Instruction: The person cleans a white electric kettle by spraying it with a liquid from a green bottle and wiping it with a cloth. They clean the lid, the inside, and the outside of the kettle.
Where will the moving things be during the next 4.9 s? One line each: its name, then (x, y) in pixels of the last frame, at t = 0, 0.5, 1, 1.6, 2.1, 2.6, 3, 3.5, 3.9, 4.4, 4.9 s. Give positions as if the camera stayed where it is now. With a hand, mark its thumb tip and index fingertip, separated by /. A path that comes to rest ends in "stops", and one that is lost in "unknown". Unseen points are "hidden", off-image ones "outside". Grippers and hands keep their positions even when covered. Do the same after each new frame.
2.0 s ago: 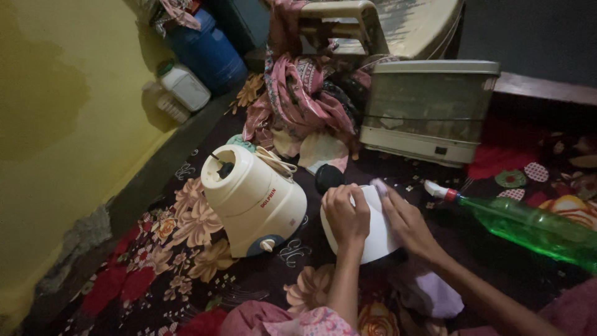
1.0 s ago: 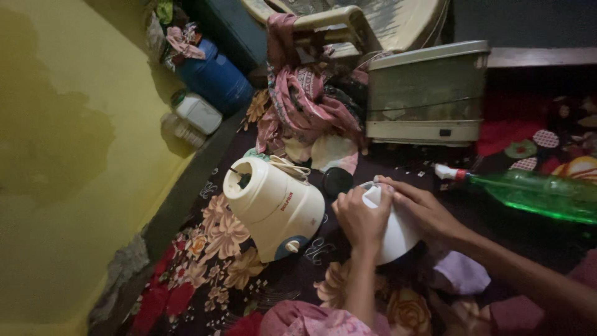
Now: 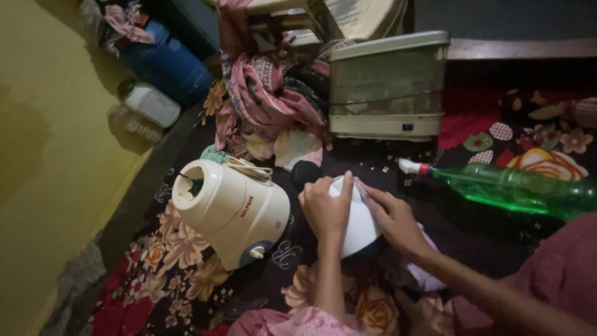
white electric kettle: (353, 222) (355, 234) (355, 240) (352, 240) (336, 223) (323, 213) (321, 218) (330, 210) (328, 217) (328, 210) (349, 216)
lavender cloth: (424, 267) (423, 271) (420, 278) (416, 273) (410, 276) (399, 272) (404, 256) (409, 251) (399, 255) (404, 241) (417, 259)
left hand: (350, 174)/(336, 183) (350, 192)/(336, 197) (351, 199)/(336, 204) (349, 200)/(336, 207) (320, 179)/(312, 185) (300, 172)/(298, 184) (309, 175)/(302, 184) (312, 169)/(301, 176) (298, 177)/(318, 186) (296, 166)/(317, 179) (345, 169)/(324, 162)
right hand: (367, 200)/(361, 184) (359, 198)/(346, 186) (360, 203)/(344, 190) (358, 199)/(341, 185) (361, 215)/(348, 199) (361, 207)/(355, 194) (349, 224)/(336, 210) (345, 247)/(329, 224) (343, 232)/(321, 204) (355, 240)/(332, 209) (360, 191)/(348, 168)

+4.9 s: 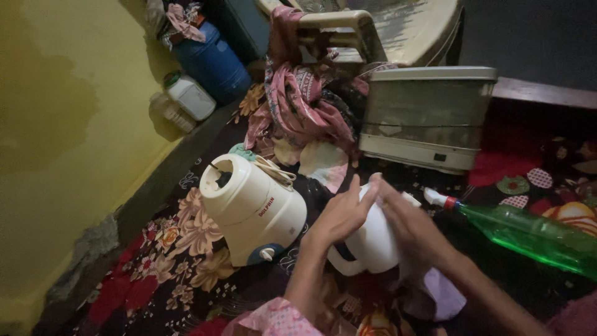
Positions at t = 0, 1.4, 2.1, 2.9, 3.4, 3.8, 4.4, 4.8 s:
white electric kettle: (369, 233) (366, 213) (381, 228) (373, 212) (376, 210) (374, 210) (376, 209) (382, 209)
lavender cloth: (437, 287) (439, 284) (445, 271) (441, 279) stops
green spray bottle: (524, 233) (524, 233) (524, 233) (549, 239) (550, 238) (563, 241) (567, 236) (560, 243)
left hand: (373, 186)/(351, 177) (340, 197)/(328, 199) (359, 202)/(357, 216) (362, 175)/(344, 171) (360, 174)/(345, 174) (359, 172)/(342, 168) (363, 171)/(345, 167) (376, 170)/(352, 165)
right hand: (384, 211)/(376, 186) (392, 244)/(370, 204) (377, 229)/(367, 192) (437, 210)/(443, 177) (439, 202)/(444, 164) (430, 200)/(450, 152) (433, 196)/(459, 143) (431, 208)/(446, 148)

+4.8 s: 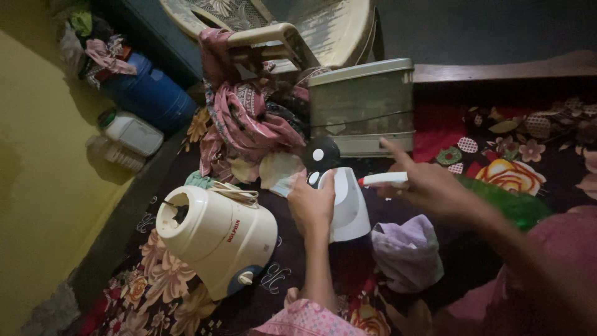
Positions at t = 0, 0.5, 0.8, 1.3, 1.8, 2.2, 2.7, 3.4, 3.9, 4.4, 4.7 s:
white electric kettle: (343, 205) (331, 206) (329, 209) (327, 221) (312, 224) (323, 226) (325, 225) (327, 221) stops
lavender cloth: (407, 253) (407, 253) (407, 253) (407, 253) (407, 253) (407, 253) (407, 253) (407, 253) (399, 258) (381, 232) (389, 247)
green spray bottle: (490, 200) (476, 222) (480, 219) (486, 205) (486, 216) (488, 207) (484, 208) (481, 200) (471, 204) stops
left hand: (330, 170)/(307, 170) (310, 175)/(296, 184) (304, 180)/(292, 195) (298, 199)/(291, 215) (277, 206)/(275, 221) (293, 207)/(287, 215) (298, 209)/(291, 215) (299, 195)/(292, 205) (299, 191)/(289, 196) stops
right hand: (384, 195)/(386, 138) (368, 242)/(346, 184) (373, 242)/(351, 195) (373, 197)/(378, 145) (379, 240)/(359, 217) (377, 211)/(379, 158) (374, 219)/(367, 177) (393, 190)/(388, 166) (410, 237)/(419, 226) (383, 186)/(381, 198) (383, 221)/(409, 226)

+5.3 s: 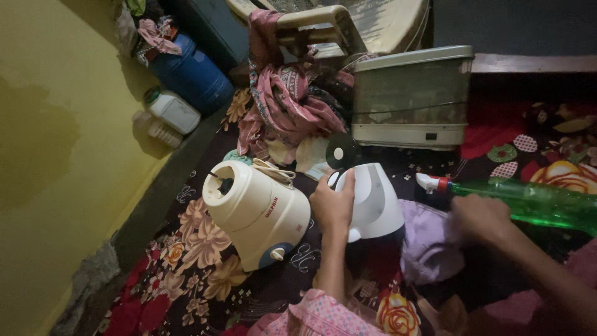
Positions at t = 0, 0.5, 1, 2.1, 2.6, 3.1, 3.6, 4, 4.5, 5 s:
white electric kettle: (371, 203) (369, 198) (370, 195) (389, 189) (385, 196) (370, 204) (361, 214) (369, 219) (365, 207) (365, 207)
lavender cloth: (429, 243) (444, 228) (445, 231) (460, 223) (450, 223) (432, 222) (430, 237) (421, 243) (418, 236) (425, 222)
left hand: (351, 170)/(335, 176) (353, 162)/(339, 164) (348, 156)/(343, 167) (370, 152)/(363, 164) (361, 160)/(354, 168) (349, 184)/(351, 194) (329, 191)/(337, 201) (334, 199)/(343, 209) (332, 188)/(337, 195) (333, 179)/(335, 187)
right hand: (450, 229)/(462, 220) (386, 205)/(387, 180) (377, 203)/(381, 174) (390, 194)/(390, 163) (403, 192)/(402, 175) (370, 200)/(381, 165) (381, 191)/(382, 185) (394, 183)/(379, 203) (367, 247)/(358, 217) (365, 205)/(358, 180)

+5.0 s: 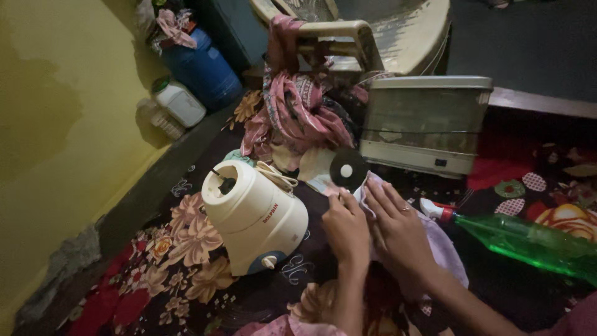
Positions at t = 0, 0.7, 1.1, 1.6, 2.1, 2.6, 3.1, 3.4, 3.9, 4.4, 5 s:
white electric kettle: (371, 222) (365, 223) (369, 229) (373, 235) (355, 218) (355, 215) (358, 218) (358, 218) (357, 219) (378, 229) (370, 220)
lavender cloth: (437, 245) (428, 237) (431, 246) (431, 264) (442, 259) (442, 259) (442, 262) (440, 263) (441, 259) (443, 266) (437, 259)
left hand: (342, 190)/(342, 198) (336, 187)/(337, 191) (344, 190)/(344, 200) (350, 209)/(340, 222) (330, 191)/(317, 211) (329, 189)/(318, 212) (331, 189)/(319, 209) (332, 191)/(320, 209) (338, 190)/(326, 208) (363, 192)/(343, 199) (360, 185)/(342, 193)
right hand: (372, 219)/(368, 194) (371, 233)/(360, 201) (370, 223)/(371, 188) (400, 210)/(383, 216) (372, 245)/(377, 213) (385, 233)/(393, 215) (397, 232)/(399, 225) (391, 225)/(393, 218) (377, 226)/(377, 204) (385, 218)/(384, 191) (378, 230)/(376, 198)

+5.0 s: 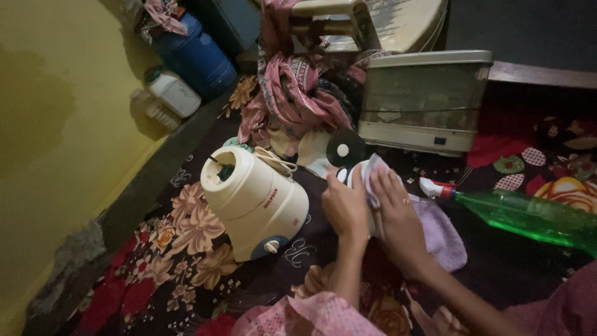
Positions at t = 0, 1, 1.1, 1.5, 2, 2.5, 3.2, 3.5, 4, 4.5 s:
white electric kettle: (368, 200) (383, 196) (383, 195) (390, 194) (395, 193) (392, 190) (377, 198) (374, 212) (363, 210) (367, 213)
lavender cloth: (437, 235) (444, 228) (446, 229) (440, 234) (448, 222) (446, 222) (431, 232) (400, 244) (405, 243) (419, 227)
left hand: (357, 164)/(339, 174) (365, 153)/(357, 166) (364, 153)/(357, 163) (370, 151)/(363, 165) (377, 151)/(368, 162) (370, 151)/(362, 158) (362, 162)/(349, 168) (367, 185)/(344, 189) (358, 182)/(334, 177) (358, 176)/(337, 176)
right hand: (376, 209)/(373, 177) (391, 193)/(386, 163) (390, 204)/(385, 174) (399, 206)/(388, 174) (401, 217)/(381, 203) (401, 223)/(379, 206) (389, 223)/(373, 197) (385, 209)/(376, 183) (377, 180)/(374, 169) (388, 172)/(384, 168)

